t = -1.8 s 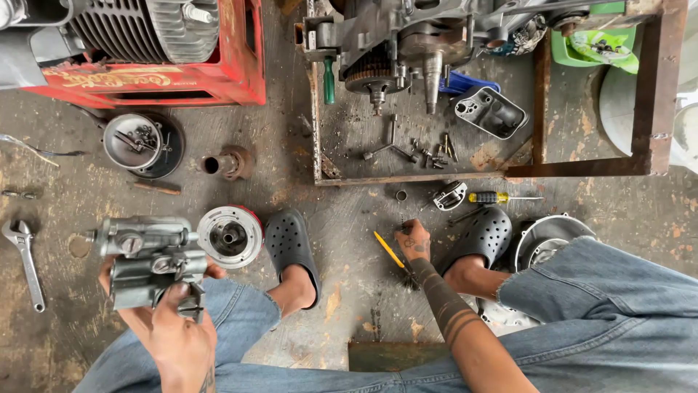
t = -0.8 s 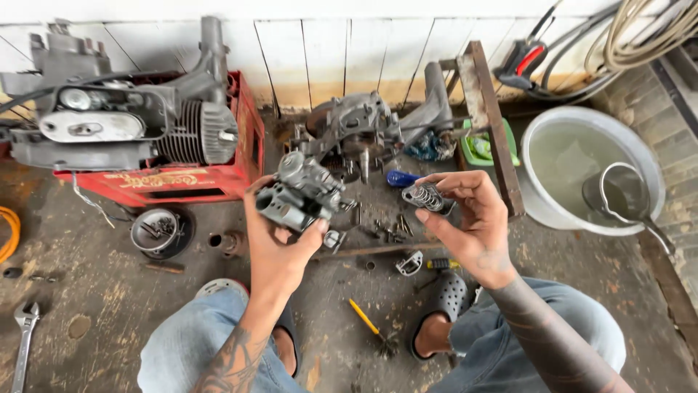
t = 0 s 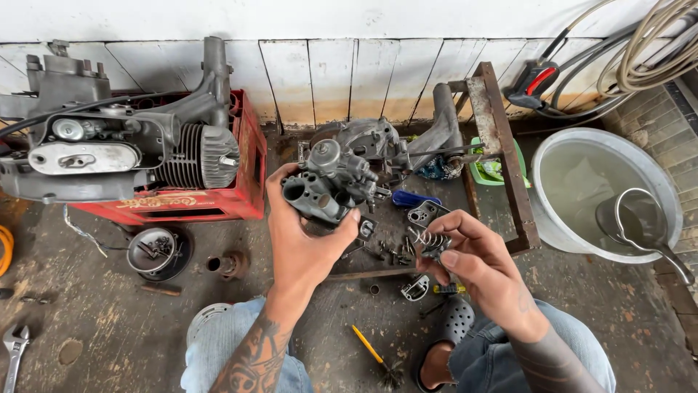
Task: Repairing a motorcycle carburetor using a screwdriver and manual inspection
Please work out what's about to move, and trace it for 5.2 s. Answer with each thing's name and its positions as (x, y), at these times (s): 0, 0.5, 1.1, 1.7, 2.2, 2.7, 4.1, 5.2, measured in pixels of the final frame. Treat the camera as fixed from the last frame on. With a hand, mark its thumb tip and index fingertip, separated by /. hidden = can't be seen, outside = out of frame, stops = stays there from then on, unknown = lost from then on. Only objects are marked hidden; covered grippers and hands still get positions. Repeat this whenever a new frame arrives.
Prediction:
grey metal carburetor body: (329, 186) (344, 195) (349, 197) (348, 195) (352, 199) (360, 203) (363, 205) (344, 199)
throttle slide with spring and cover: (433, 242) (411, 250) (411, 248) (407, 245) (415, 254) (419, 256) (423, 255) (405, 249)
left hand: (352, 219)/(300, 166) (369, 228)/(314, 170) (373, 228)/(314, 172) (375, 227)/(313, 172) (377, 230)/(316, 176) (381, 233)/(324, 177) (384, 235)/(326, 179) (370, 232)/(308, 177)
right hand: (448, 259)/(429, 236) (426, 268)/(412, 247) (435, 258)/(415, 243) (430, 254)/(410, 241) (400, 268)/(406, 245) (399, 267)/(404, 251) (410, 269)/(428, 238) (406, 275)/(412, 239)

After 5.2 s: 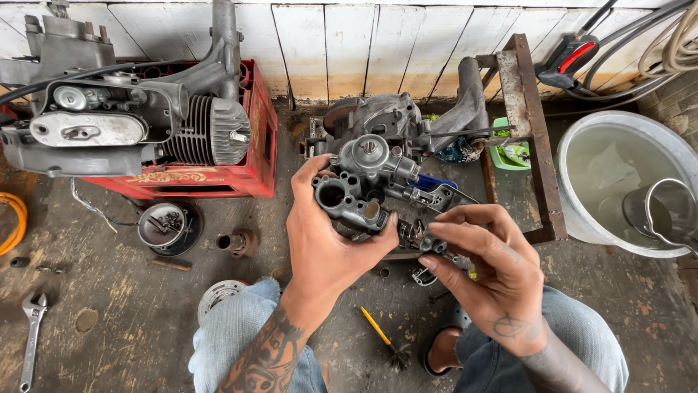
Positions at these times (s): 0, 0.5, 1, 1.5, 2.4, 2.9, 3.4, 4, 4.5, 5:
grey metal carburetor body: (361, 183) (363, 184) (369, 188) (374, 190) (372, 188) (378, 193) (366, 186) stops
left hand: (388, 219)/(323, 158) (389, 219)/(324, 158) (392, 219)/(330, 161) (394, 221)/(337, 163) (396, 223)/(336, 163) (400, 229)/(341, 168) (392, 223)/(329, 164) stops
right hand: (425, 267)/(434, 229) (431, 263)/(444, 227) (439, 260)/(440, 238) (445, 263)/(437, 246) (424, 255)/(446, 246) (430, 253)/(446, 253) (432, 263)/(433, 256) (443, 251)/(448, 249) (438, 265)/(443, 261) (439, 260)/(437, 258)

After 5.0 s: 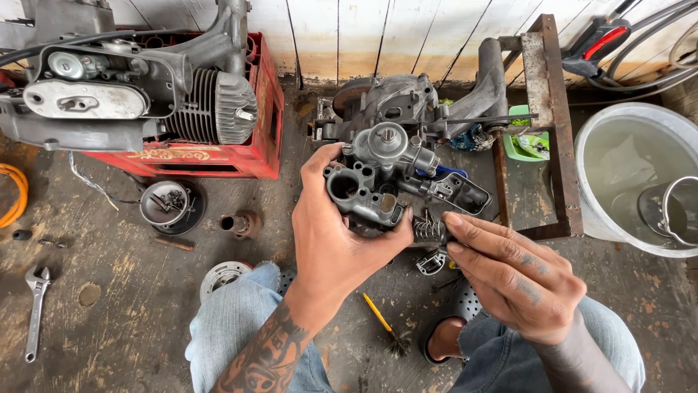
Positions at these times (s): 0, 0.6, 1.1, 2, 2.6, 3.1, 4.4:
grey metal carburetor body: (377, 175) (381, 180) (379, 176) (371, 176) (396, 188) (404, 192) (416, 202)
throttle slide with spring and cover: (430, 230) (426, 233) (422, 232) (420, 228) (424, 237) hidden (435, 244)
left hand: (403, 213)/(336, 148) (402, 217)/(340, 149) (400, 216)/(342, 149) (402, 214)/(343, 156) (422, 223)/(384, 174) (420, 229)/(398, 183) (421, 233)/(404, 197)
right hand: (454, 255)/(453, 253) (458, 264)/(449, 249) (457, 272)/(444, 247) (453, 265)/(442, 245) (445, 265)/(429, 247) (435, 257)/(428, 242) (430, 256)/(456, 240)

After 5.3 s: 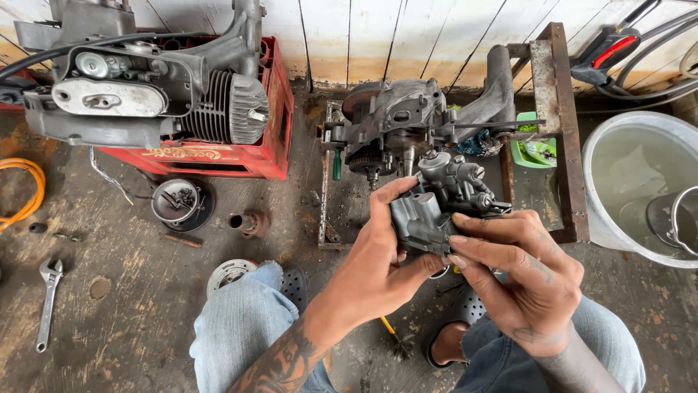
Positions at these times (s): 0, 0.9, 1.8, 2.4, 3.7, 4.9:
grey metal carburetor body: (438, 204) (442, 209) (428, 211) (425, 209) (406, 204) (312, 247)
throttle slide with spring and cover: (448, 239) (451, 243) (439, 252) (434, 254) (409, 240) (307, 272)
left hand: (439, 262)/(411, 178) (430, 275)/(418, 185) (430, 250)/(411, 187) (413, 245)/(408, 186) (394, 225)/(392, 185) (300, 262)/(303, 227)
right hand: (451, 263)/(457, 243) (458, 267)/(456, 254) (443, 267)/(477, 247) (424, 267)/(470, 245) (411, 259)/(417, 225) (472, 263)/(473, 259)

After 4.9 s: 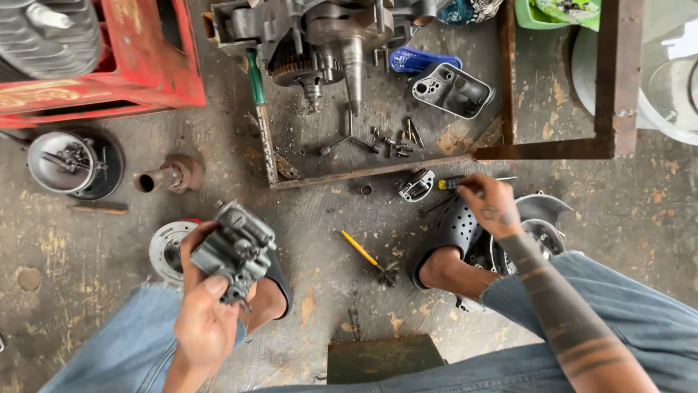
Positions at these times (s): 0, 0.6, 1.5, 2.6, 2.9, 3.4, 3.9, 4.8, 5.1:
grey metal carburetor body: (234, 251) (230, 256) (231, 237) (353, 253) (366, 252) (365, 251) (363, 254) (367, 247) (365, 253)
throttle slide with spring and cover: (234, 291) (230, 299) (244, 269) (376, 292) (384, 292) stops
small metal screw: hidden hidden hidden (392, 349) (384, 353) (380, 344) (389, 326) (392, 318) hidden
left hand: (218, 285)/(217, 221) (214, 286)/(208, 231) (225, 273)/(213, 208) (346, 297)/(329, 214) (356, 298)/(343, 214) (359, 298)/(343, 213) (362, 301)/(343, 212) (366, 292)/(349, 211) (367, 300)/(349, 210)
right hand: (462, 192)/(463, 185) (385, 145)/(388, 138) (390, 145)/(397, 141) (414, 358)/(413, 370) (409, 373)/(409, 386) (415, 361)/(391, 365) (424, 348)/(400, 343) (431, 345)/(402, 329) (434, 343)/(398, 313)

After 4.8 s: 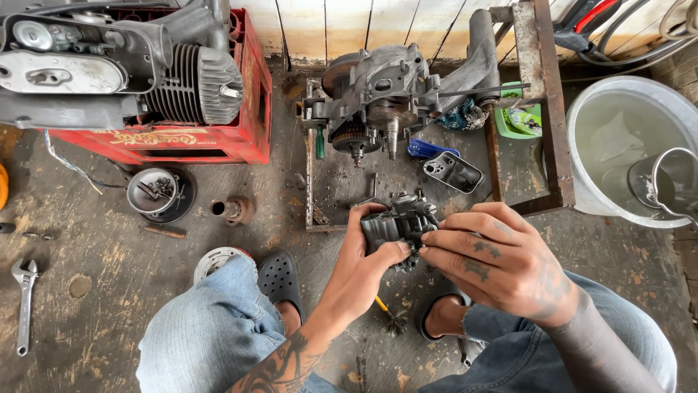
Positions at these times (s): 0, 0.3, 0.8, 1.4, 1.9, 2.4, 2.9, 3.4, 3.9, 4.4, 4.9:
grey metal carburetor body: (399, 227) (398, 229) (400, 234) (406, 238) (406, 240) (404, 243) (385, 236) (318, 239) (273, 271) (322, 246) (393, 225)
throttle slide with spring and cover: (411, 258) (410, 259) (411, 262) (413, 266) (413, 270) (412, 270) (391, 260) (320, 264) (266, 304) (324, 273) (395, 251)
yellow and black screwdriver: (466, 240) (466, 240) (466, 240) (466, 240) (466, 240) (466, 240) (466, 240) (466, 240) (453, 244) (455, 234) (669, 198)
left hand: (399, 250)/(387, 208) (400, 253)/(387, 208) (402, 253)/(390, 214) (405, 256)/(396, 222) (403, 258)/(398, 226) (398, 261)/(394, 227) (374, 249)/(372, 214) (305, 259)/(307, 220) (257, 288)/(260, 251) (306, 266)/(307, 224) (378, 244)/(389, 218)
right hand: (443, 267)/(426, 248) (444, 283)/(422, 249) (440, 266)/(426, 246) (440, 275)/(425, 252) (452, 291)/(426, 266) (428, 281)/(434, 248) (490, 329)/(552, 308) (474, 223)/(473, 215) (457, 250)/(454, 238) (462, 242)/(461, 230) (662, 210)/(657, 168)

